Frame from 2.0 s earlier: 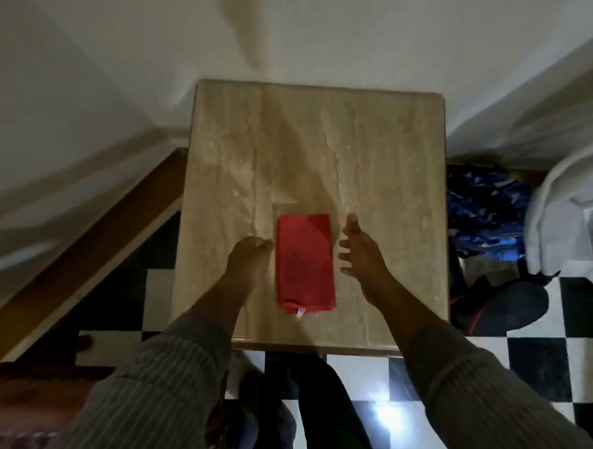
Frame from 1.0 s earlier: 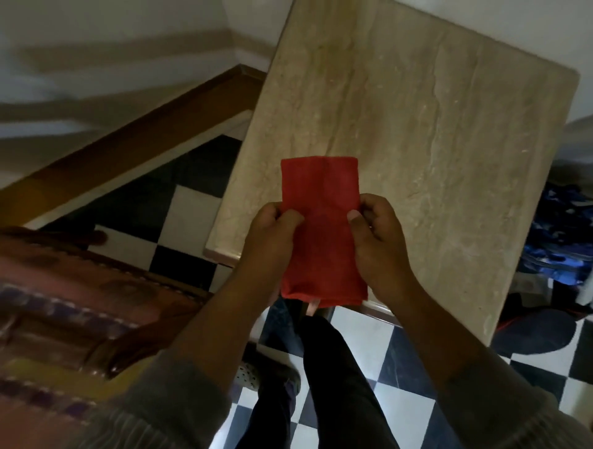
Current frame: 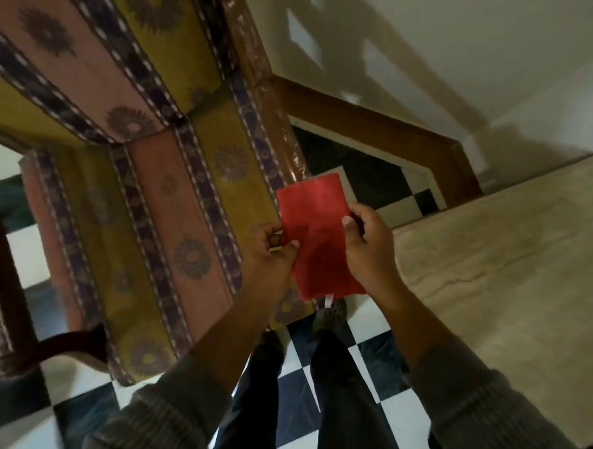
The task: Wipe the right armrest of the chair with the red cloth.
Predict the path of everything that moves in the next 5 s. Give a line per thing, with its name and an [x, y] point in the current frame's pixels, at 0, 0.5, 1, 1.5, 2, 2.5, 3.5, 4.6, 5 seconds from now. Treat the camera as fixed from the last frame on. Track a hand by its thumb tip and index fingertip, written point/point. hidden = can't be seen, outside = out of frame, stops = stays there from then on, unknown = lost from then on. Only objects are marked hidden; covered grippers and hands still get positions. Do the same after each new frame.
red cloth: [321, 237] [309, 228] [303, 221] [296, 210] [297, 204] [286, 180] [276, 143] [263, 110] [260, 94]
left hand: [295, 240]/[288, 224] [286, 235]/[276, 232] [276, 226]/[253, 193] [274, 224]/[248, 192] [274, 225]/[247, 192] [273, 226]/[248, 193] [275, 226]/[250, 196] [273, 176]/[243, 152] [272, 175]/[241, 151]
right hand: [345, 214]/[342, 202] [302, 226]/[305, 199] [290, 219]/[289, 183] [286, 202]/[293, 162] [284, 194]/[301, 158] [276, 159]/[291, 126] [253, 127]/[266, 79] [245, 71]/[262, 37] [227, 63]/[226, 17]

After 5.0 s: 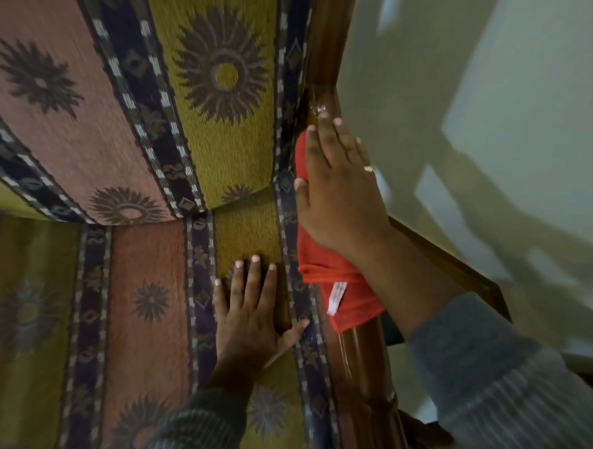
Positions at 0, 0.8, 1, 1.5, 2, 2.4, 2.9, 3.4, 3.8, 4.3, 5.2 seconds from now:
red cloth: [335, 231] [325, 181] [322, 173] [321, 172] [333, 195] [325, 179] [327, 183] [345, 285] [357, 367] outside outside
left hand: [305, 318]/[269, 267] [294, 287]/[266, 231] [291, 283]/[263, 228] [288, 283]/[262, 229] [288, 282]/[262, 228] [291, 281]/[263, 228] [288, 281]/[262, 226] [297, 308]/[271, 257] [305, 332]/[277, 279] [304, 368]/[274, 308] [303, 382]/[274, 319]
right hand: [299, 177]/[317, 123] [297, 132]/[326, 83] [299, 118]/[336, 76] [298, 108]/[340, 78] [304, 165]/[324, 111] [292, 154]/[317, 98] [289, 165]/[320, 105] [307, 267]/[324, 205] [331, 348]/[347, 277] [340, 430]/[357, 351] [331, 430]/[346, 354]

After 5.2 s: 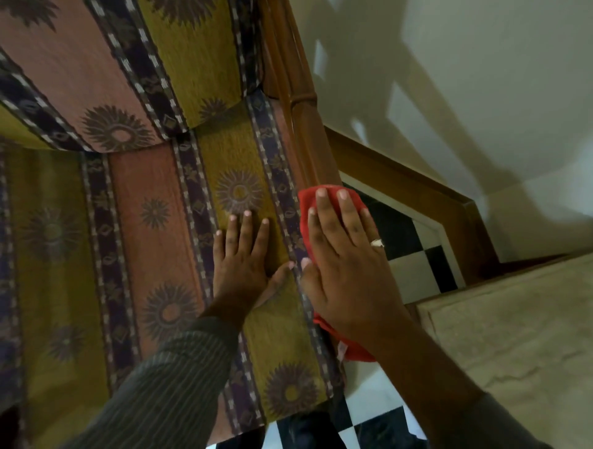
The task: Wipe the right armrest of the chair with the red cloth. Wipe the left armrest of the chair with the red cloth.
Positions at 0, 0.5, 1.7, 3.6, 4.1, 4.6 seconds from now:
red cloth: [339, 273] [344, 280] outside outside outside outside
left hand: [290, 259]/[262, 221] [329, 266]/[324, 269] outside outside outside outside
right hand: [305, 257]/[313, 206] [372, 267]/[371, 269] outside unknown

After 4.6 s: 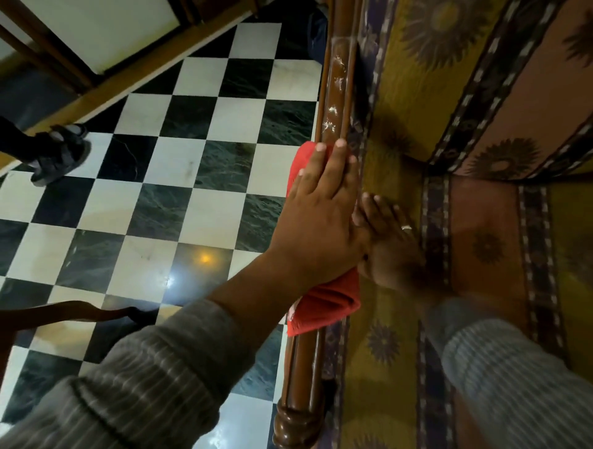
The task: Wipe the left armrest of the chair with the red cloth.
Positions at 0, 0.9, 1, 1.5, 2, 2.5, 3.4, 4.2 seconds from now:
red cloth: [321, 239] [328, 168] [330, 145] [336, 120] [337, 111] [329, 157] [332, 173] [308, 284]
left hand: [362, 217]/[353, 157] [369, 155]/[373, 105] [369, 125]/[368, 69] [373, 94]/[357, 42] [373, 90]/[364, 40] [375, 134]/[356, 76] [372, 153]/[357, 93] [370, 275]/[347, 217]
right hand: [345, 248]/[357, 204] [346, 219]/[361, 186] [343, 224]/[360, 180] [343, 221]/[363, 180] [346, 220]/[364, 171] [350, 224]/[362, 180] [345, 236]/[364, 194] [342, 277]/[354, 243]

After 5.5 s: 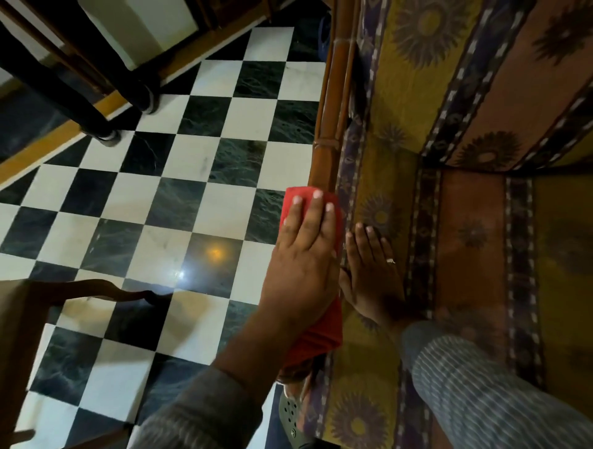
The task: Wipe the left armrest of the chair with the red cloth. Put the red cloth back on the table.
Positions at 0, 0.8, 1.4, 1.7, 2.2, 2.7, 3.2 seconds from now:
red cloth: [309, 275] [304, 299] [428, 360] outside hidden outside outside
left hand: [335, 250]/[327, 204] [278, 275]/[287, 289] [377, 303]/[387, 296] outside unknown
right hand: [337, 264]/[351, 237] [346, 268]/[338, 260] [499, 346]/[481, 320] outside unknown

